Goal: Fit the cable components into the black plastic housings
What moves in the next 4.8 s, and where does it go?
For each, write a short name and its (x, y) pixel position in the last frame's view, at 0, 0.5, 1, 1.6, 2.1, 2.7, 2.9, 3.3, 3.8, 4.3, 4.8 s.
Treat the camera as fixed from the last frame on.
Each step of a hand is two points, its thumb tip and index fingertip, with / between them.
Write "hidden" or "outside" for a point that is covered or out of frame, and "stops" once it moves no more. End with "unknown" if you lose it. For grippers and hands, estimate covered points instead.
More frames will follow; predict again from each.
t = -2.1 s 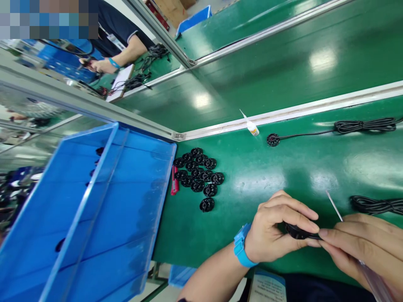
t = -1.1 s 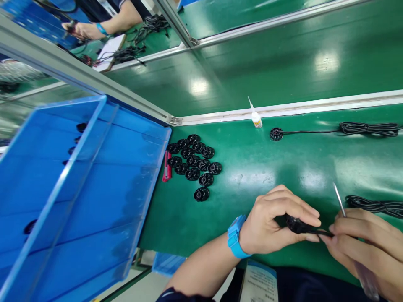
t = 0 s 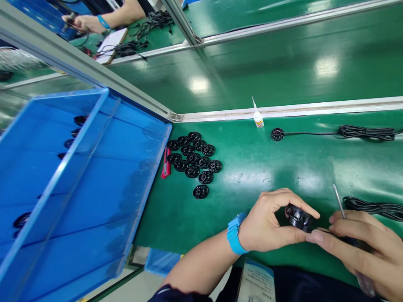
clear-handled screwdriver: (353, 243) (353, 246) (356, 243) (356, 250) (360, 248) (366, 248) (365, 251) (365, 251) (367, 256) (365, 256) (365, 251)
left hand: (328, 251)/(319, 220) (326, 246)/(319, 226) (325, 245)/(320, 229) (328, 243)/(319, 230) (333, 254)/(325, 225) (325, 247)/(316, 220) (319, 237)/(316, 218) (319, 236)/(314, 217) (316, 236)/(313, 219) (311, 230)/(317, 215) (313, 232)/(314, 218)
right hand: (340, 244)/(315, 242) (332, 234)/(323, 239) (327, 230)/(323, 231) (326, 231)/(318, 232) (327, 232)/(323, 233) (329, 229)/(327, 232) (324, 231)/(324, 232) (326, 233)/(322, 234) (335, 233)/(325, 236) (334, 230)/(325, 235) (329, 228)/(327, 232)

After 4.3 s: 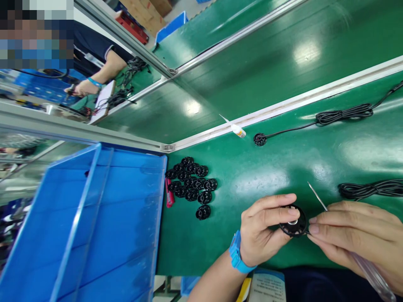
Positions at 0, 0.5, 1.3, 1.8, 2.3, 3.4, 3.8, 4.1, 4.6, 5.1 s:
black round housing with bundled cable: (294, 222) (294, 222) (296, 226) (298, 226) (295, 214) (295, 212) (295, 213) (295, 213) stops
clear-handled screwdriver: (351, 250) (351, 245) (348, 243) (348, 243) (345, 227) (342, 215) (341, 215) (343, 216) (340, 215) (338, 215)
left hand: (303, 231)/(298, 218) (303, 233)/(299, 220) (317, 240)/(303, 221) (315, 236)/(303, 220) (320, 239)/(302, 211) (314, 246)/(296, 215) (316, 256)/(295, 215) (316, 254)/(296, 216) (314, 262)/(294, 220) (318, 265)/(292, 222)
right hand: (320, 228)/(312, 235) (316, 227)/(312, 232) (314, 228)/(313, 237) (314, 227)/(313, 236) (312, 220)/(314, 222) (311, 216)/(314, 217) (312, 218)/(315, 219) (313, 219)/(313, 219) (312, 221)/(314, 220) (310, 221)/(312, 219)

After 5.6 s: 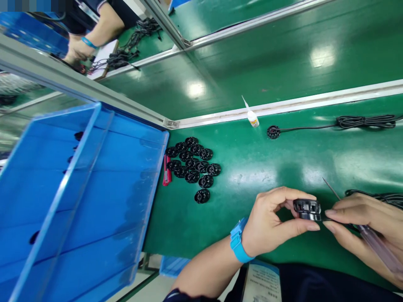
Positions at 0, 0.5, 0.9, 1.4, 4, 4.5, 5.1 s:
black round housing with bundled cable: (307, 210) (314, 217) (315, 218) (315, 214) (279, 153) stops
clear-handled screwdriver: (363, 229) (369, 247) (369, 252) (363, 258) (396, 166) outside outside
left hand: (329, 238)/(316, 204) (329, 239)/(319, 215) (326, 240)/(319, 218) (324, 243)/(310, 204) (282, 188)/(285, 172) unknown
right hand: (330, 224)/(331, 221) (332, 226)/(330, 231) (334, 226)/(332, 235) (340, 245)/(325, 242) (387, 150)/(393, 129) outside outside

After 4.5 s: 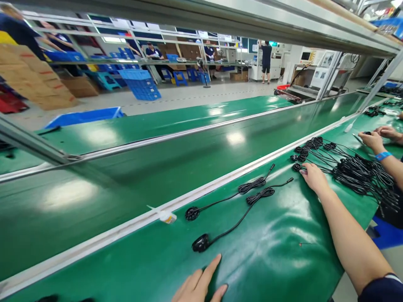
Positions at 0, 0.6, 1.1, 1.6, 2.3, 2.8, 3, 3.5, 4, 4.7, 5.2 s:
black round housing with bundled cable: (298, 168) (263, 209) outside outside outside outside outside outside outside outside outside
clear-handled screwdriver: (283, 210) (288, 212) (257, 297) (276, 296) outside outside outside outside outside outside outside
right hand: (297, 170)/(300, 164) (278, 205)/(270, 198) (242, 283)/(225, 274) (254, 290)/(236, 297) (258, 298)/outside outside outside outside (250, 300)/outside outside (240, 298)/(235, 301)

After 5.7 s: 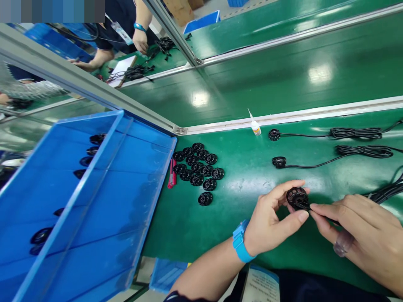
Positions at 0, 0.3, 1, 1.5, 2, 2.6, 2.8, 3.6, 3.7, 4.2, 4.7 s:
clear-handled screwdriver: (346, 238) (340, 239) (345, 237) (343, 235) (331, 231) (332, 226) (341, 220) (345, 218) (348, 215) (345, 217) (334, 176)
left hand: (309, 213)/(306, 183) (305, 210)/(306, 190) (302, 209)/(302, 196) (303, 209)/(303, 187) (298, 203)/(303, 187) (301, 209)/(305, 186) (306, 211)/(306, 186) (305, 208)/(304, 183) (308, 210)/(305, 184) (307, 208)/(305, 185) (307, 206)/(302, 190)
right hand: (317, 214)/(314, 210) (315, 215)/(311, 209) (314, 213)/(316, 216) (314, 212)/(316, 215) (310, 211)/(312, 215) (310, 208)/(310, 210) (312, 207)/(317, 208) (315, 205)/(318, 209) (317, 202)/(319, 208) (314, 205)/(319, 209) (333, 185)/(319, 176)

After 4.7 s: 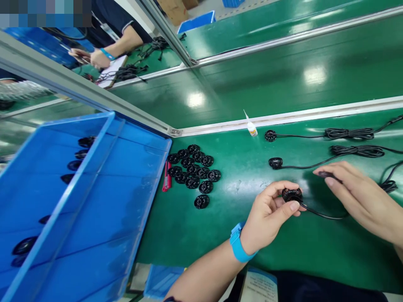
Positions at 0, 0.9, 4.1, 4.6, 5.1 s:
black round housing with bundled cable: (292, 196) (294, 198) (300, 197) stops
clear-handled screwdriver: (329, 176) (317, 183) stops
small white glue bottle: (252, 128) (252, 128) hidden (388, 164) (304, 115)
right hand: (328, 185)/(315, 176) (311, 208)/(307, 207) unknown

